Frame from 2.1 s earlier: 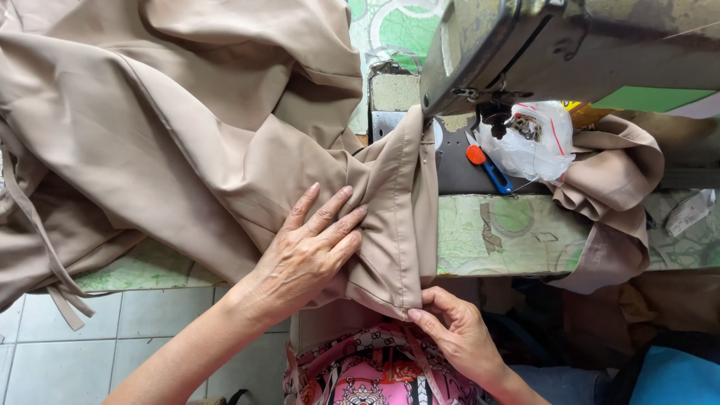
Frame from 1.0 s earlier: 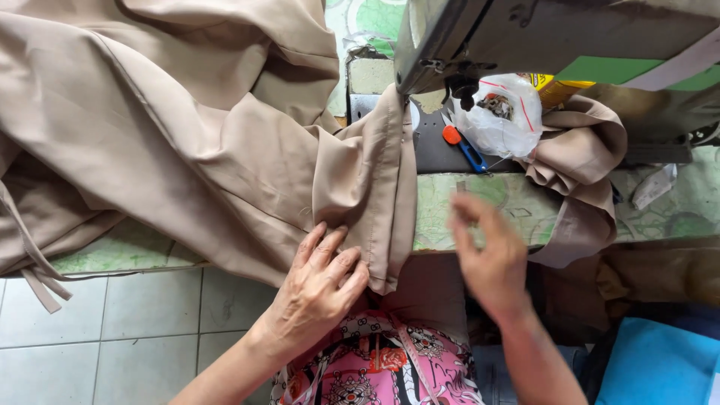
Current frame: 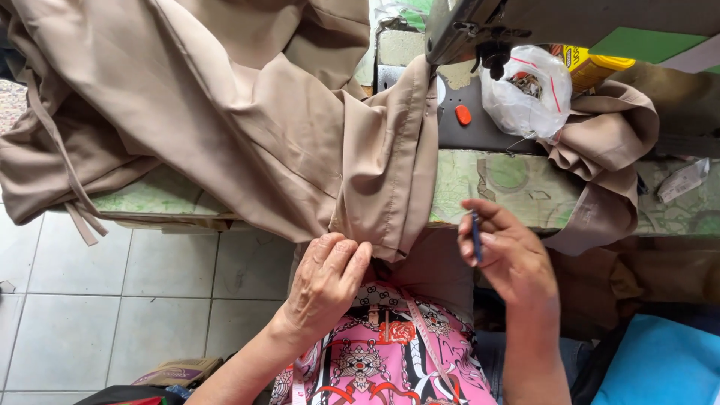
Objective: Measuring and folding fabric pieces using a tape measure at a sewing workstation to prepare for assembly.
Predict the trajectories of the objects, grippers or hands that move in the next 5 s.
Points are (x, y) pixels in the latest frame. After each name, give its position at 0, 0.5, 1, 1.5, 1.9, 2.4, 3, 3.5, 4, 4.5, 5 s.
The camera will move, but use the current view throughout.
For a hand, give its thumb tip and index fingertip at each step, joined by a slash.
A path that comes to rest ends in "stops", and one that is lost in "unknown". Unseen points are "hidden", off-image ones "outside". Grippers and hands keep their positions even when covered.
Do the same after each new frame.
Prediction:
beige trousers: (231, 113) (238, 111) (238, 111) (238, 111) (238, 111) (238, 111) (245, 90) (254, 76) (270, 66) (262, 78) (245, 76)
blue thread snips: (476, 237) (407, 271) (403, 269) (405, 267) (397, 270) (446, 212) (497, 170) stops
left hand: (360, 251)/(368, 243) (368, 280)/(375, 274) (366, 283)/(378, 282) (360, 279)/(376, 282) (364, 281)/(379, 281) (392, 316)/(376, 316) (387, 194)/(376, 139) (389, 181)/(384, 162) (373, 200)/(377, 180) (380, 230)/(407, 190) (347, 212)/(352, 128)
right hand: (484, 239)/(465, 206) (407, 283)/(413, 267) (399, 275)/(410, 267) (409, 274)/(416, 272) (393, 275)/(401, 269) (448, 226)/(447, 208) (388, 207)/(398, 160) (405, 205)/(405, 164) (419, 249)/(397, 211) (410, 251)/(409, 242) (384, 216)/(359, 195)

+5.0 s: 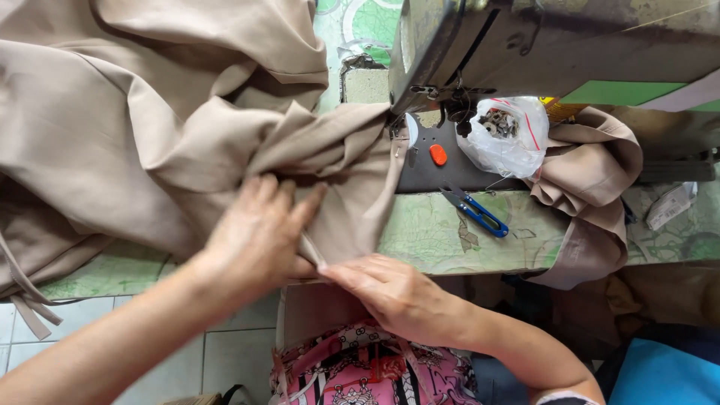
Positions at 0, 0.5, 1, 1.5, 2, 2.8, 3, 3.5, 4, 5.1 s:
beige trousers: (191, 152) (175, 159) (173, 160) (178, 167) (146, 173) (147, 177) (147, 177) (166, 168) (175, 161) (182, 162)
pink tape measure: (420, 374) (420, 374) (420, 374) (420, 374) (414, 348) (426, 298) (410, 318) (415, 260) (406, 268) (411, 272)
left hand: (322, 268)/(320, 181) (312, 301)/(326, 259) (359, 291)/(356, 285) (354, 301)/(362, 270) (395, 330)/(376, 271) (343, 330)/(328, 332) (404, 346)/(384, 340) (349, 227)/(354, 210) (387, 299)/(369, 269) (389, 293)/(373, 254)
right hand: (355, 288)/(326, 269) (367, 231)/(349, 216) (395, 243)/(393, 246) (419, 304)/(407, 295) (389, 318)/(380, 302) (491, 324)/(480, 303) (401, 350)/(396, 305) (436, 284)/(436, 293) (446, 284)/(424, 268) (455, 299)/(433, 280)

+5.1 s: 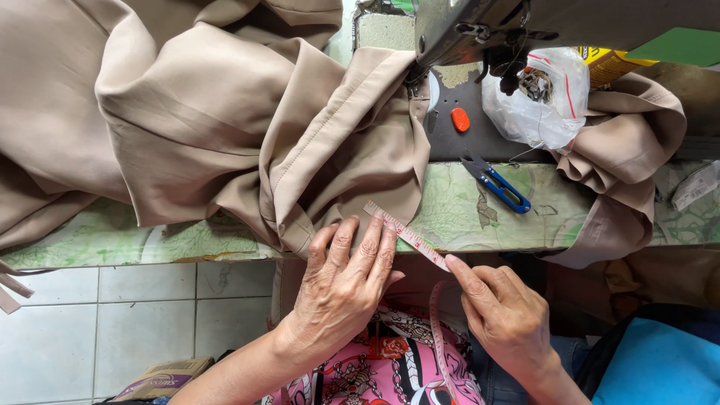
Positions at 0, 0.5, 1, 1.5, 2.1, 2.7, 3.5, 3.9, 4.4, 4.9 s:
beige trousers: (174, 107) (166, 107) (145, 111) (145, 114) (139, 114) (137, 118) (137, 118) (134, 119) (135, 117) (140, 115)
pink tape measure: (423, 246) (415, 242) (415, 242) (420, 245) (400, 248) (412, 337) stops
orange tailor's chalk: (460, 119) (458, 116) (383, 202) (426, 153) (468, 105) stops
left hand: (407, 269)/(390, 227) (415, 272)/(390, 231) (412, 262)/(389, 237) (390, 261)/(391, 251) (367, 258)/(374, 247) (335, 251)/(350, 240) (326, 257)/(333, 241) (324, 264)/(331, 241) (326, 262)/(331, 249) (317, 251)/(312, 244)
right hand: (472, 276)/(452, 257) (466, 132)/(457, 109) (390, 201)/(377, 200) (364, 205)/(358, 205) (489, 123)/(465, 96) (386, 195)/(392, 191) (388, 191)/(371, 188) (387, 208)/(369, 198) (389, 206)/(368, 197) (377, 188)/(371, 194)

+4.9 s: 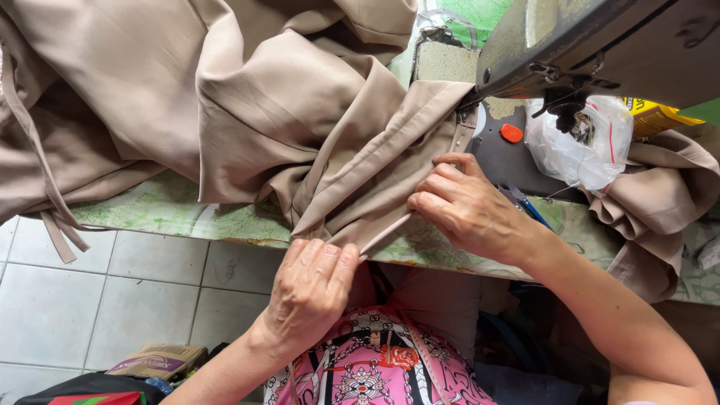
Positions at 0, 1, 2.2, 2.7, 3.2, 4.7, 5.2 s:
beige trousers: (231, 104) (248, 108) (261, 102) (262, 88) (302, 90) (261, 83) (259, 86)
left hand: (357, 252)/(353, 244) (426, 291)/(427, 289) (451, 246)/(464, 192) (453, 245)/(469, 178) (454, 240)/(461, 186) (463, 235)/(467, 177) (460, 232)/(472, 171)
right hand: (420, 201)/(413, 206) (447, 255)/(425, 229) (463, 298)/(448, 279) (475, 154)/(462, 144) (480, 178)/(467, 169) (471, 152)/(480, 125) (469, 152)/(480, 124)

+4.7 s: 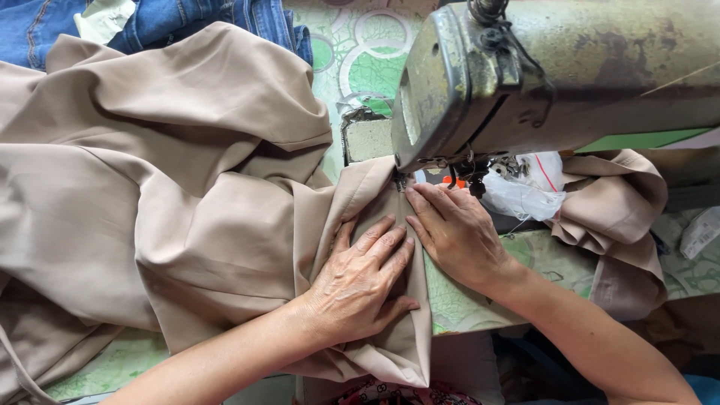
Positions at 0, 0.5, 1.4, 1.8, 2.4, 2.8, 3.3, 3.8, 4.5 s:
beige trousers: (191, 219) (192, 220) (196, 216) (196, 219) (201, 217) (203, 214) (202, 206) (195, 204) (174, 215)
left hand: (420, 301)/(409, 242) (418, 298)/(412, 235) (418, 280)/(404, 222) (419, 276)/(405, 261) (419, 298)/(418, 278) (414, 275)/(414, 258) (410, 243)/(409, 227) (407, 231)/(406, 216) (360, 276)/(363, 271)
right hand: (409, 214)/(408, 189) (410, 212)/(410, 185) (411, 203)/(408, 174) (426, 258)/(406, 241) (443, 294)/(418, 272) (449, 271)/(416, 254) (438, 238)/(411, 225) (433, 223)/(406, 209) (439, 230)/(404, 226)

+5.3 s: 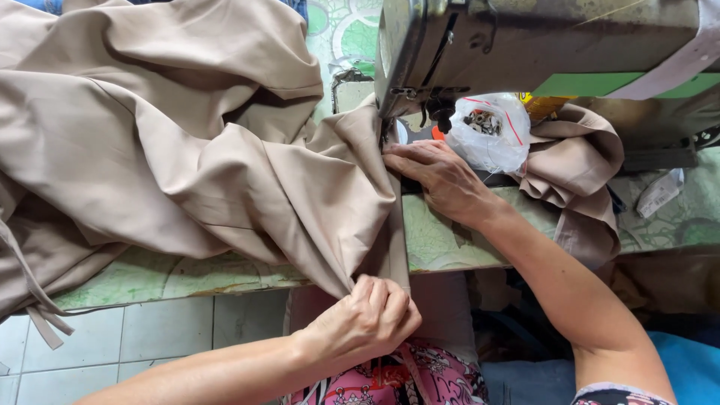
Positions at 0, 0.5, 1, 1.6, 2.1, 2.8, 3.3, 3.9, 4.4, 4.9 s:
beige trousers: (197, 163) (204, 168) (204, 169) (196, 147) (202, 138) (208, 126) (205, 121) stops
left hand: (391, 299)/(398, 295) (389, 309)/(391, 299) (397, 300)/(404, 301) (388, 251)/(388, 215) (386, 238)/(388, 212) (382, 198)/(386, 171) (372, 167)/(375, 149) (370, 139)/(373, 123) (389, 172)/(372, 167) (388, 204)/(385, 161)
right hand: (435, 178)/(384, 160) (413, 198)/(383, 182) (407, 300)/(392, 272) (409, 281)/(391, 267) (410, 272)/(390, 258) (402, 226)/(387, 215) (397, 198)/(385, 189) (391, 175)/(381, 160) (400, 164)/(384, 151) (401, 169)/(389, 163)

